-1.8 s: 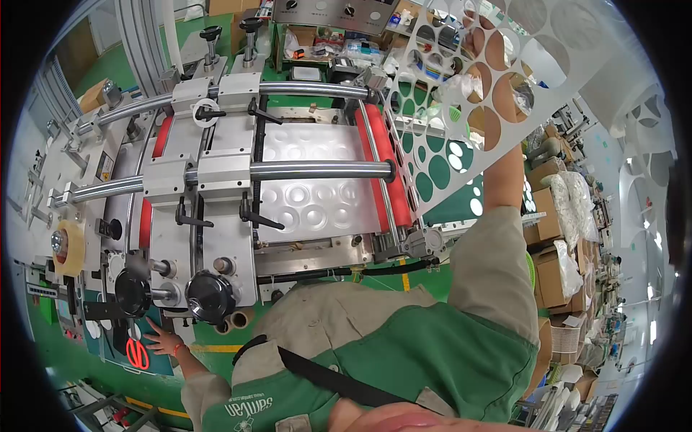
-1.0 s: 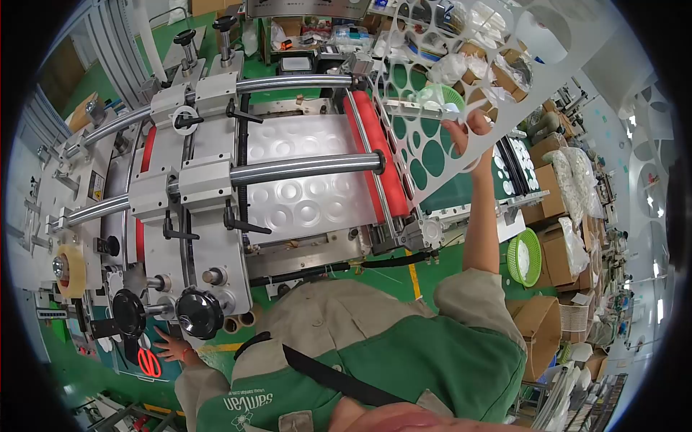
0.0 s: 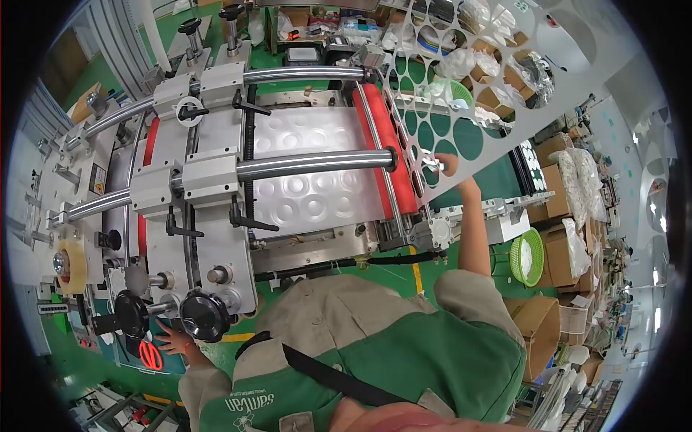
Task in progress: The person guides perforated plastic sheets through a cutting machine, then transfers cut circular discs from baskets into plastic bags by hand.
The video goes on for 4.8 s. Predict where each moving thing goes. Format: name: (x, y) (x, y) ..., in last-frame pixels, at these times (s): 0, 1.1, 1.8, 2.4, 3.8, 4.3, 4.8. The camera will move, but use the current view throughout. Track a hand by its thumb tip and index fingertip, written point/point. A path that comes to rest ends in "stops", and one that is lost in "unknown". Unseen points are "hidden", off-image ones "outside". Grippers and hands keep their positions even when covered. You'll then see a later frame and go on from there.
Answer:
left hand: (174, 332)/(155, 321) (175, 334)/(158, 322) (177, 346)/(158, 326) (175, 321)/(149, 320) (174, 332)/(151, 321) (174, 335)/(153, 323) (176, 339)/(154, 322)
right hand: (433, 168)/(432, 158) (420, 183)/(420, 176) (480, 148)/(480, 142) (459, 148)/(456, 142) (466, 103)/(455, 93) (446, 132)/(446, 120) (444, 33)/(445, 12)

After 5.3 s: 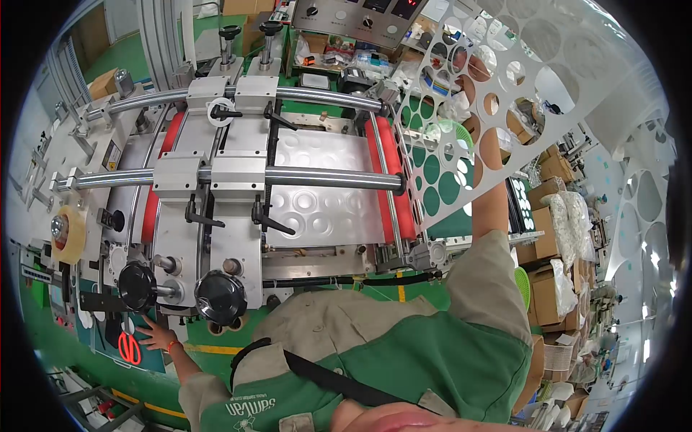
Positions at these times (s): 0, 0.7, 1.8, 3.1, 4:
white perforated plastic sheet: (484, 119) (483, 115) (478, 121) (474, 126) (467, 125)
right hand: (458, 60)/(456, 57) (515, 96)/(517, 90) (443, 180)/(443, 175) (453, 119)/(455, 123) (432, 180)/(430, 180)

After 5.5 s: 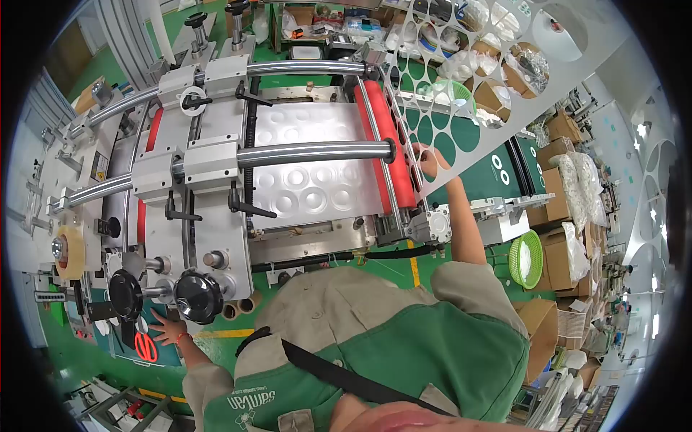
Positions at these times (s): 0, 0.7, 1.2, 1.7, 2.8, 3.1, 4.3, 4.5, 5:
white perforated plastic sheet: (465, 81) (469, 81) (444, 70) (438, 69) (472, 86) (472, 85) (474, 81) stops
right hand: (408, 163)/(409, 153) (424, 158)/(430, 155) (451, 144)/(457, 136) (468, 138)/(475, 128) (450, 147)/(449, 136) (435, 138)/(430, 137) (500, 89)/(489, 76) (460, 104)/(456, 105) (433, 42)/(432, 25)

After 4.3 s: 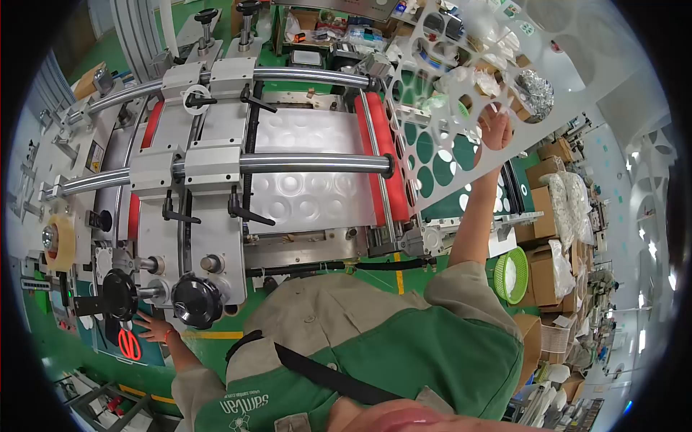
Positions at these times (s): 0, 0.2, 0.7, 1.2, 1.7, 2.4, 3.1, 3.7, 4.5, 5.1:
right hand: (500, 113)/(490, 99) (459, 123)/(455, 123) (440, 62)/(441, 45) (465, 68)/(468, 67) (536, 76)/(525, 53) (509, 88)/(499, 78) (453, 139)/(437, 136) (442, 152)/(438, 157) (436, 133)/(445, 136) (435, 106)/(435, 92)

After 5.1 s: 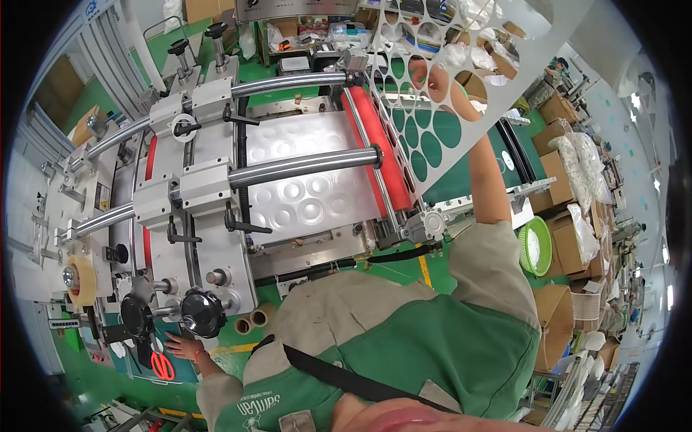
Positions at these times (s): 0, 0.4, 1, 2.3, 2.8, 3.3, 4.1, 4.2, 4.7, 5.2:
white perforated plastic sheet: (449, 81) (446, 84) (448, 89) (444, 78) (444, 78) (440, 65) (454, 74) (450, 81) (435, 79) (388, 61)
left hand: (187, 344)/(165, 332) (180, 337)/(164, 331) (172, 317)/(151, 316) unknown
right hand: (414, 87)/(412, 73) (424, 91)/(425, 90) (413, 173)/(409, 160) (441, 196)/(460, 175) (438, 197)/(452, 178) (457, 147)/(458, 137) (396, 92)/(402, 80) (382, 92)/(388, 78) (440, 108)/(440, 109) (501, 281)/(497, 277)

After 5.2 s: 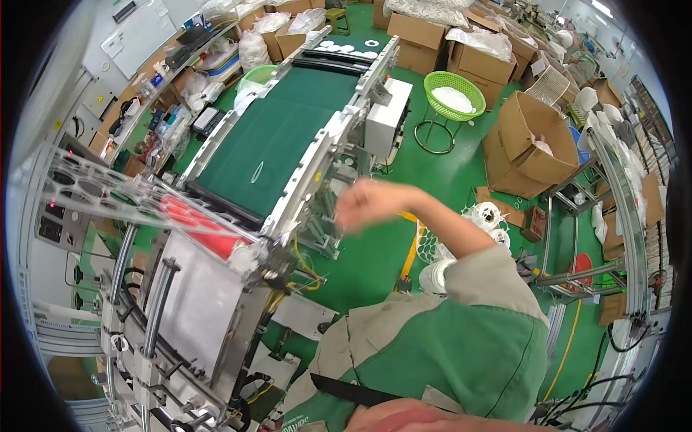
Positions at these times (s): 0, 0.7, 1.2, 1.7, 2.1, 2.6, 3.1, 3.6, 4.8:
left hand: (271, 345)/(254, 337) (373, 269)/(368, 267) (383, 209)/(379, 211) (387, 177)/(383, 178) (426, 143)/(421, 144) (499, 73)/(498, 73) (484, 65)/(480, 65) (487, 57)/(480, 56) (492, 59)/(486, 59)
right hand: (355, 228)/(351, 227) (540, 221)/(534, 220) (542, 165)/(532, 165) (520, 126)/(498, 106) (525, 94)/(519, 91) (499, 78)/(497, 78) (493, 57)/(492, 59) (486, 49)/(486, 49) (474, 43)/(475, 46)

